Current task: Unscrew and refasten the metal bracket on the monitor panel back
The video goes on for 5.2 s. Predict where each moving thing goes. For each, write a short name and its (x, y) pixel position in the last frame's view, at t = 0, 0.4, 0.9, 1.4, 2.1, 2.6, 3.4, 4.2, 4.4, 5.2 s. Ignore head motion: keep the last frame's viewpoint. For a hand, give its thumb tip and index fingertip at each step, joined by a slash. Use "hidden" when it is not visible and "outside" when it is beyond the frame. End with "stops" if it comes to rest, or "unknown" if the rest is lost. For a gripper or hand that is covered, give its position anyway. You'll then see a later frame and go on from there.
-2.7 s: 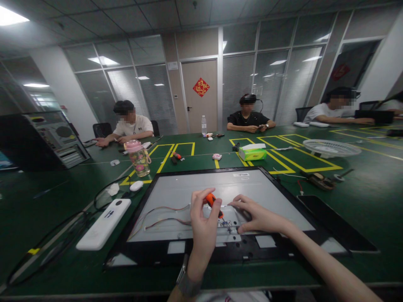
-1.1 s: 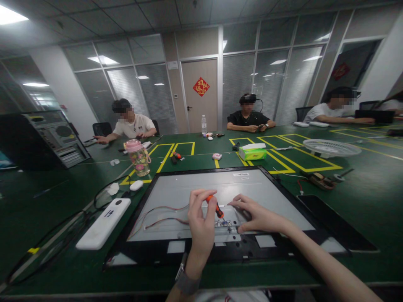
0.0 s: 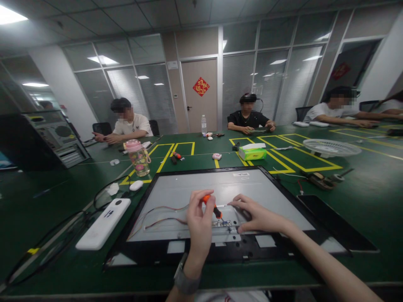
left hand: (212, 196)/(213, 192) (210, 196)/(210, 188) (202, 195)/(208, 187) (209, 196)/(211, 186) (217, 199)/(219, 191) (215, 200)/(220, 192) (211, 199)/(218, 193) (216, 198)/(217, 192) (211, 197)/(214, 190) (216, 197)/(216, 188)

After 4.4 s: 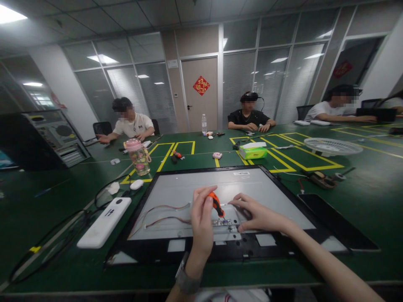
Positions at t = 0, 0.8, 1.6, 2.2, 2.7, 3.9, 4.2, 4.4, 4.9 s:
orange and black screwdriver: (217, 206) (219, 208) (219, 208) (217, 205) (218, 209) (226, 210) (227, 209) (220, 208) (215, 206)
left hand: (210, 196)/(214, 190) (216, 197)/(216, 187) (215, 197)/(215, 189) (210, 196)/(214, 186) (214, 198)/(217, 189) (228, 203)/(229, 195) (229, 207)/(223, 191) (222, 205)/(216, 193) (219, 204)/(213, 192)
right hand: (238, 233)/(227, 206) (239, 233)/(227, 206) (238, 233)/(227, 206) (238, 232)/(227, 206) (238, 232)/(227, 206) (240, 231)/(228, 207) (239, 231)/(227, 207) (238, 232)/(227, 206) (235, 225)/(237, 225)

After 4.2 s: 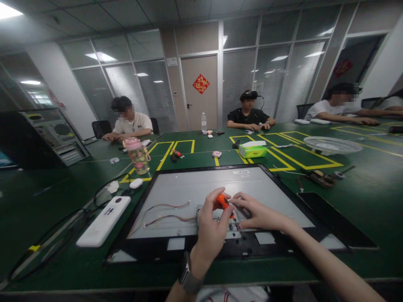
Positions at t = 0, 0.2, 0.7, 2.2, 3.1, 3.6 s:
orange and black screwdriver: (227, 207) (220, 207) (215, 204) (214, 206) (217, 204) (219, 200)
left hand: (228, 206)/(222, 190) (221, 204)/(215, 191) (218, 203)/(213, 191) (215, 205)/(210, 195) (221, 203)/(216, 191) (221, 200)/(218, 187)
right hand: (238, 230)/(226, 205) (238, 231)/(227, 204) (234, 223)/(237, 223) (231, 228)/(228, 233) (234, 227)/(235, 225) (233, 227)/(236, 225)

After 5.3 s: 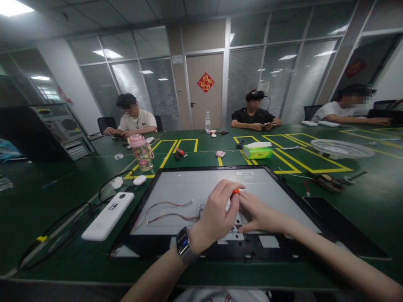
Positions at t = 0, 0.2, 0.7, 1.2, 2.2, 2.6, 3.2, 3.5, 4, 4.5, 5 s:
orange and black screwdriver: (236, 195) (232, 206) (224, 201) stops
left hand: (239, 196)/(247, 191) (236, 195)/(242, 190) (221, 186)/(229, 183) (224, 189)/(228, 188) (223, 189)/(229, 186) (218, 183)/(224, 182) (225, 188)/(230, 184) (224, 188)/(229, 180) (226, 189)/(231, 183) (223, 187)/(230, 181) (223, 187)/(229, 180)

